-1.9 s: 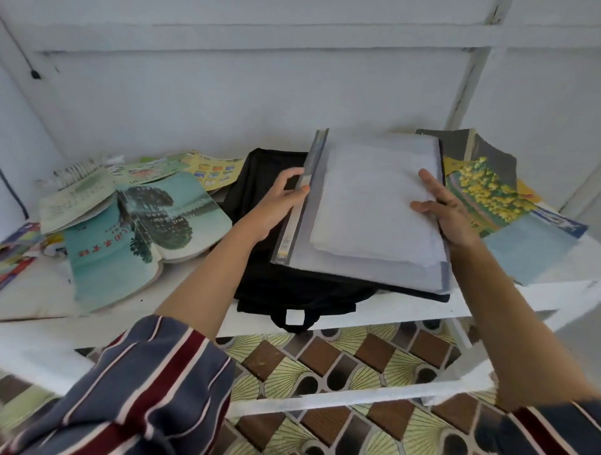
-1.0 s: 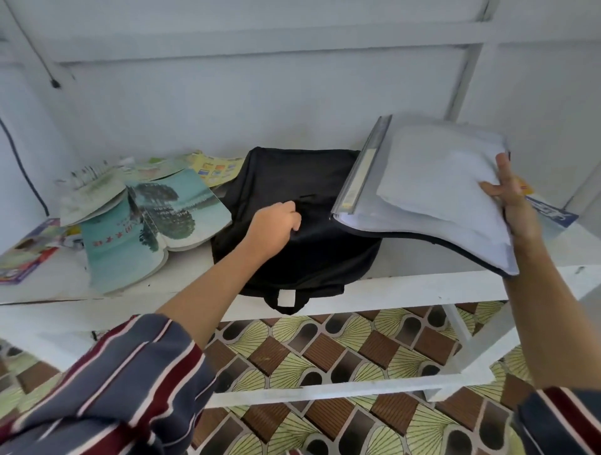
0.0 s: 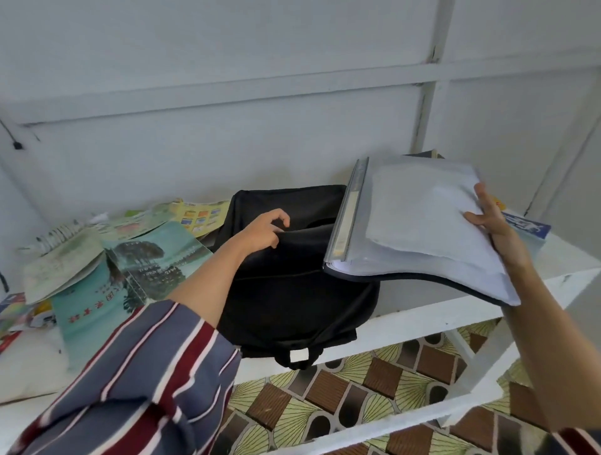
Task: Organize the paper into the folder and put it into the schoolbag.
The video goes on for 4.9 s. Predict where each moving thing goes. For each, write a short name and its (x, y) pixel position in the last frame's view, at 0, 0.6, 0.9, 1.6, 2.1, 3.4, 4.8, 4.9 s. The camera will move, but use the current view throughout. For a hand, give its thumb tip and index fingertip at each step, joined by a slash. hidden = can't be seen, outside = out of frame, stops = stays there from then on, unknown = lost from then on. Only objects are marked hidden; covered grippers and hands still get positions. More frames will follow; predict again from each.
translucent document folder with papers: (418, 227) (412, 233) (407, 253) (412, 278) (415, 280) (326, 332) (290, 267) (289, 264)
black backpack: (291, 270) (291, 270) (291, 270) (291, 270) (290, 264) (298, 227) (300, 254) (301, 255)
left hand: (271, 245)/(288, 229) (283, 260)/(290, 257) (274, 261)/(281, 271) (273, 274)/(289, 268) (267, 266)/(286, 265) (282, 252)/(286, 225) stops
right hand: (466, 213)/(474, 183) (456, 221)/(460, 192) (438, 234)/(445, 204) (453, 257)/(445, 223) (458, 257)/(451, 221) (359, 290)/(344, 262) (303, 310)/(286, 291) (303, 303)/(287, 283)

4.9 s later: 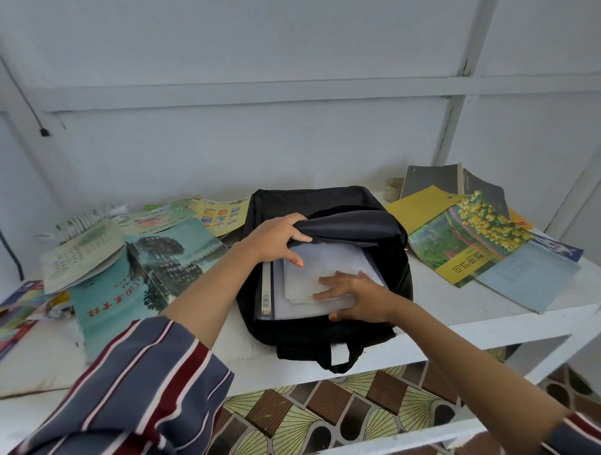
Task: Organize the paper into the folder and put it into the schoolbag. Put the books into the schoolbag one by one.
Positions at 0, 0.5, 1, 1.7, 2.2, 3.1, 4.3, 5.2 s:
translucent document folder with papers: (317, 272) (313, 267) (320, 272) (317, 289) stops
yellow tulip-cover book: (462, 236) (462, 236) (462, 236) (462, 236) (464, 239) (467, 192) (437, 216) (381, 278)
left hand: (304, 262)/(311, 233) (305, 263)/(311, 235) (310, 272)/(311, 257) (413, 216)/(408, 220) (438, 235)/(418, 213) (442, 185)/(440, 186) (362, 214)/(366, 219) (320, 244)/(331, 225)
right hand: (328, 314)/(311, 291) (332, 294)/(318, 281) (332, 297)/(322, 275) (451, 239)/(442, 222) (485, 204)/(480, 179) (495, 162)/(499, 153) (479, 226)/(468, 204) (415, 289)/(419, 268)

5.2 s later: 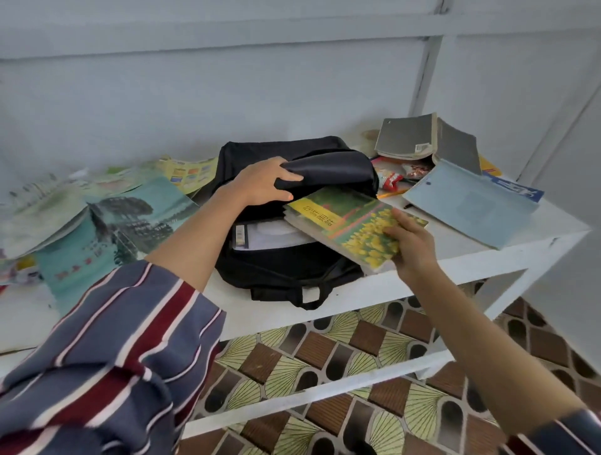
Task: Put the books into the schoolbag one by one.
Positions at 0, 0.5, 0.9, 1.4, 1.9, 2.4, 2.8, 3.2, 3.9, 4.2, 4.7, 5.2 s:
black backpack: (293, 214) (293, 215) (293, 216) (295, 217) (295, 218) (297, 218) (281, 201) (281, 201) (281, 201) (281, 201) (281, 201) (290, 217)
yellow tulip-cover book: (352, 225) (319, 216) (316, 206) (318, 200) (315, 198) hidden hidden hidden hidden hidden hidden hidden
light blue book: (471, 202) (471, 202) (471, 202) (471, 202) (471, 202) (471, 202) (471, 202) (467, 206) (505, 173) (537, 140) (509, 127) (395, 207)
left hand: (292, 195)/(302, 176) (291, 188)/(301, 171) (291, 194)/(301, 173) (291, 192)/(300, 171) (290, 195)/(300, 173) (310, 207)/(300, 217) (390, 131)/(385, 142) (444, 174)/(437, 157) (454, 144)/(457, 125) (471, 117)/(462, 89) (446, 121)/(457, 97) (319, 178)/(324, 171)
right hand: (383, 233)/(389, 214) (345, 233)/(337, 202) (325, 221)/(314, 211) (330, 211)/(313, 208) (323, 208)/(311, 205) (357, 224)/(348, 208) (498, 192)/(504, 175) (521, 204)/(531, 195) (572, 148)/(569, 146) outside (596, 94)/outside (440, 198)/(428, 180)

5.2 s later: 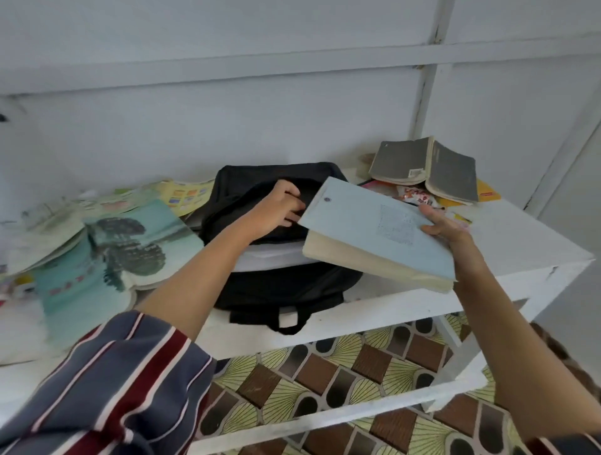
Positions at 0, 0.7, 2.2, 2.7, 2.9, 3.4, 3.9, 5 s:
black backpack: (280, 239) (282, 240) (287, 245) (288, 243) (287, 244) (286, 244) (283, 245) (270, 230)
light blue book: (377, 233) (333, 248) (298, 222) (298, 222) (297, 221) (298, 220) (299, 222) hidden
left hand: (300, 203)/(306, 196) (268, 206)/(290, 195) (282, 215)/(289, 194) (281, 215)/(289, 195) (281, 217)/(289, 195) (281, 218)/(289, 196) (282, 224)/(290, 210) (436, 166)/(429, 164)
right hand: (421, 225)/(410, 207) (373, 246)/(372, 234) (310, 228)/(302, 224) (310, 230)/(304, 223) (309, 228)/(303, 221) (311, 228)/(306, 221) (317, 229)/(305, 223) (464, 181)/(453, 171)

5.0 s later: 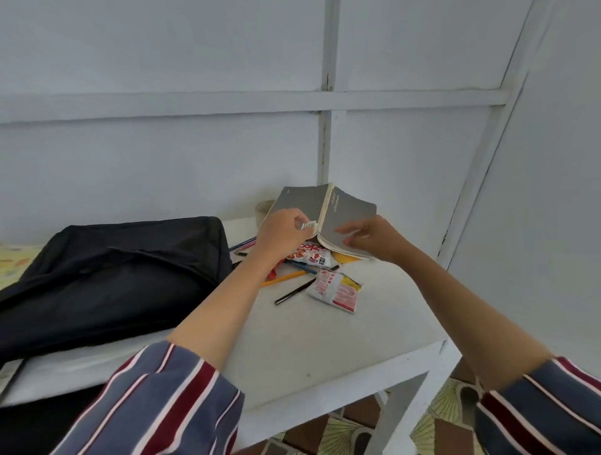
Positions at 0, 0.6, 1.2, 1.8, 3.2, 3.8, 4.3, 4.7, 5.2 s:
black backpack: (113, 310) (113, 310) (113, 310) (113, 310) (113, 310) (113, 310) (122, 332) (128, 322) (117, 333)
gray book with cream spine: (325, 214) (325, 216) (325, 222) (339, 212) (313, 194) (295, 278) (262, 350) (213, 360) (184, 313)
left hand: (314, 226)/(309, 222) (324, 223)/(313, 223) (319, 233)/(312, 224) (326, 213)/(322, 212) (268, 163)/(277, 143) (236, 267)/(251, 227) (113, 348)/(122, 336) (82, 322)/(119, 293) (84, 300)/(110, 270)
right hand: (345, 242)/(334, 230) (355, 209)/(348, 194) (338, 190)/(326, 180) (342, 170)/(335, 157) (357, 148)/(358, 136) (335, 262)/(328, 244) (280, 325)/(265, 309) (222, 345)/(215, 324) (173, 323)/(193, 306)

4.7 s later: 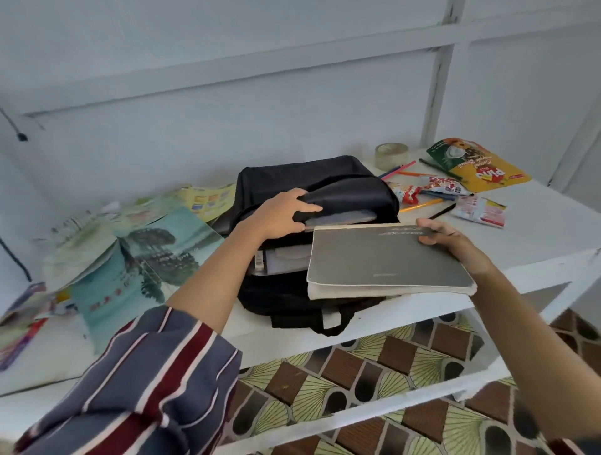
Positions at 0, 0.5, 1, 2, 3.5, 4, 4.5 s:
black backpack: (310, 235) (314, 239) (314, 242) (315, 243) (322, 236) stops
gray book with cream spine: (387, 260) (354, 226) (335, 233) (324, 218) hidden hidden hidden
teal book with tree cover: (141, 272) (141, 272) (141, 272) (141, 272) (141, 272) (141, 272) (181, 271)
left hand: (304, 224)/(323, 205) (310, 206)/(322, 186) (308, 211)/(320, 187) (308, 206)/(318, 184) (299, 211)/(305, 196) (146, 223)/(146, 204) (128, 244)/(123, 232)
right hand: (418, 238)/(415, 220) (377, 222)/(385, 212) (339, 265)/(321, 233) (337, 222)/(325, 213) (308, 248)/(296, 237) (206, 266)/(200, 251) (155, 310)/(171, 266)

